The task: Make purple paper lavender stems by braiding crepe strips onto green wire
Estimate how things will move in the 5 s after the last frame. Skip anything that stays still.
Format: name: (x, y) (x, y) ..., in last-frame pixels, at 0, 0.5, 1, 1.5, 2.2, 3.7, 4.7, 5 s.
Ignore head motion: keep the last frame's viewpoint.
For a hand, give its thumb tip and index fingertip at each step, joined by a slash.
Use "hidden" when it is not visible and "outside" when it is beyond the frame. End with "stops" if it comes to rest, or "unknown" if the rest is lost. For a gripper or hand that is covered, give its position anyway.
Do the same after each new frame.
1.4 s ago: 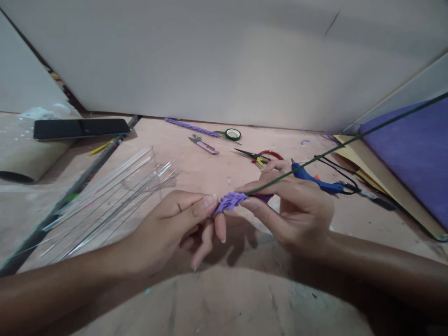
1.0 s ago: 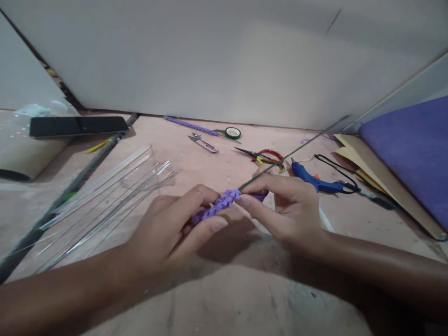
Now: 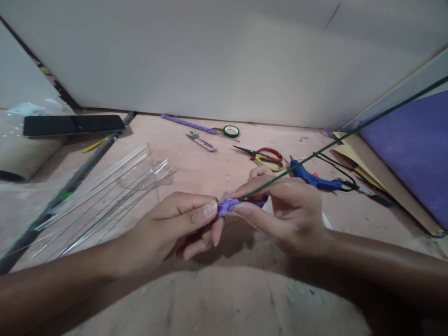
green wire stem wrapped with purple crepe strip: (229, 203) (229, 194) (230, 204) (230, 199) (231, 198) (233, 203) (240, 218) (241, 226)
left hand: (226, 205)/(216, 245) (214, 199)/(215, 207) (217, 201)/(217, 228) (222, 210)/(217, 215) (220, 205)/(221, 228) (216, 196)/(217, 229) (256, 227)/(221, 262) (240, 221)/(235, 251)
right hand: (233, 205)/(228, 213) (233, 197)/(234, 201) (235, 204)/(229, 203) (235, 197)/(238, 202) (237, 198)/(225, 195) (242, 203)/(248, 204) (237, 200)/(231, 192) (237, 200)/(239, 202)

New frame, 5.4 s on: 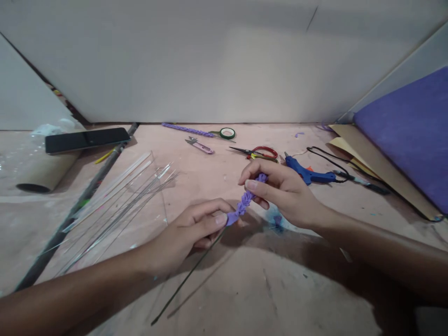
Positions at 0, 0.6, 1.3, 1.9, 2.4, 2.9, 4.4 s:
green wire stem wrapped with purple crepe strip: (238, 212) (235, 217) (236, 221) (234, 224) (233, 201) (235, 216) (247, 201)
left hand: (236, 214)/(235, 230) (227, 226)/(226, 236) (234, 232)/(233, 230) (237, 219)/(239, 235) (221, 232)/(219, 246) (222, 218)/(230, 218) (236, 276)/(224, 281)
right hand: (242, 183)/(243, 186) (233, 196)/(237, 200) (238, 196)/(242, 201) (237, 214)/(236, 214) (239, 188)/(241, 192) (240, 205)/(241, 204) (247, 185)/(251, 188)

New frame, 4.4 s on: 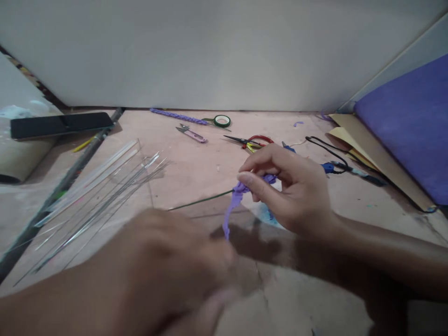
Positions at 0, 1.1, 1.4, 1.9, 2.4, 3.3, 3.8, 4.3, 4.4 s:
green wire stem wrapped with purple crepe strip: (237, 192) (227, 219) (224, 223) (226, 223) (224, 222) (223, 214) stops
left hand: (222, 276)/(209, 281) (233, 230)/(226, 248) (230, 231)/(227, 247) (237, 234)/(228, 251) (231, 225)/(230, 247) (229, 212)/(227, 239) (229, 216)/(228, 242) stops
right hand: (238, 175)/(243, 179) (226, 204)/(242, 215) (224, 209)/(240, 215) (224, 208)/(241, 218) (225, 209)/(238, 217) (228, 205)/(241, 213) (231, 208)/(242, 213) (229, 210)/(237, 210) (227, 201)/(238, 213)

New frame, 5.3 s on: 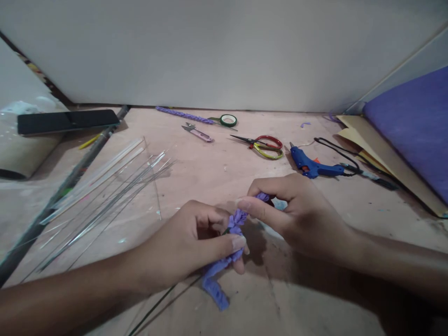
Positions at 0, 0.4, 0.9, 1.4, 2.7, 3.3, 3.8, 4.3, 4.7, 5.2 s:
green wire stem wrapped with purple crepe strip: (236, 221) (235, 218) (234, 217) (236, 216) (236, 215) (237, 210) (238, 216) (235, 213) (235, 210) (237, 210)
left hand: (259, 247)/(243, 268) (258, 238)/(239, 264) (251, 236)/(241, 259) (247, 222)/(245, 248) (247, 231)/(237, 253) (246, 216)/(233, 238) (246, 222)/(237, 241) (247, 228)/(235, 253) (240, 223)/(230, 244) (242, 216)/(236, 242)
right hand: (233, 199)/(254, 222) (234, 197)/(249, 217) (239, 199)/(250, 210) (244, 203)/(249, 211) (246, 202)/(255, 207) (244, 204)/(245, 203) (245, 201)/(256, 209) (228, 205)/(232, 201) (248, 196)/(252, 199) (250, 204)/(249, 202)

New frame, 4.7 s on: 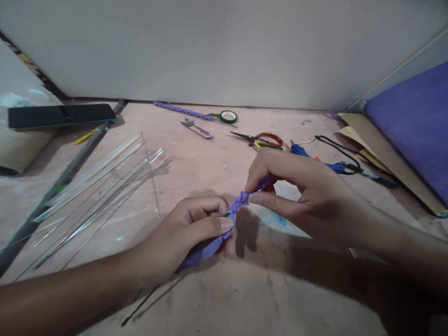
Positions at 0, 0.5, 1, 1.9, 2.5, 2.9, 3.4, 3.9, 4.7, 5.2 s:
left hand: (240, 221)/(230, 242) (242, 214)/(235, 241) (246, 230)/(233, 243) (246, 219)/(236, 250) (240, 219)/(230, 248) (242, 215)/(233, 241) (240, 221)/(228, 247) (237, 217)/(239, 241) (241, 220)/(238, 241) (232, 216)/(229, 245)
right hand: (249, 194)/(253, 197) (251, 202)/(249, 200) (247, 198)/(259, 204) (245, 197)/(252, 198) (245, 187)/(250, 193) (256, 188)/(250, 192) (246, 184)/(251, 191) (257, 187)/(249, 188) (249, 183)/(249, 189) (246, 190)/(249, 196)

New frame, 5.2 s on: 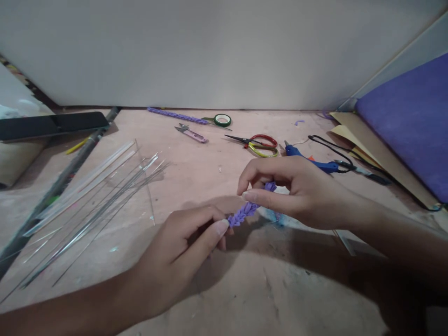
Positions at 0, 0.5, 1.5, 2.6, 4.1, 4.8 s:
left hand: (228, 222)/(225, 251) (234, 223)/(248, 245) (237, 227)/(236, 239) (235, 230)/(229, 242) (251, 237)/(235, 245) (251, 231)/(231, 252)
right hand: (241, 195)/(244, 200) (242, 187)/(247, 192) (241, 186)/(243, 191) (251, 196)/(245, 198) (243, 200)/(249, 208) (254, 202)/(227, 195)

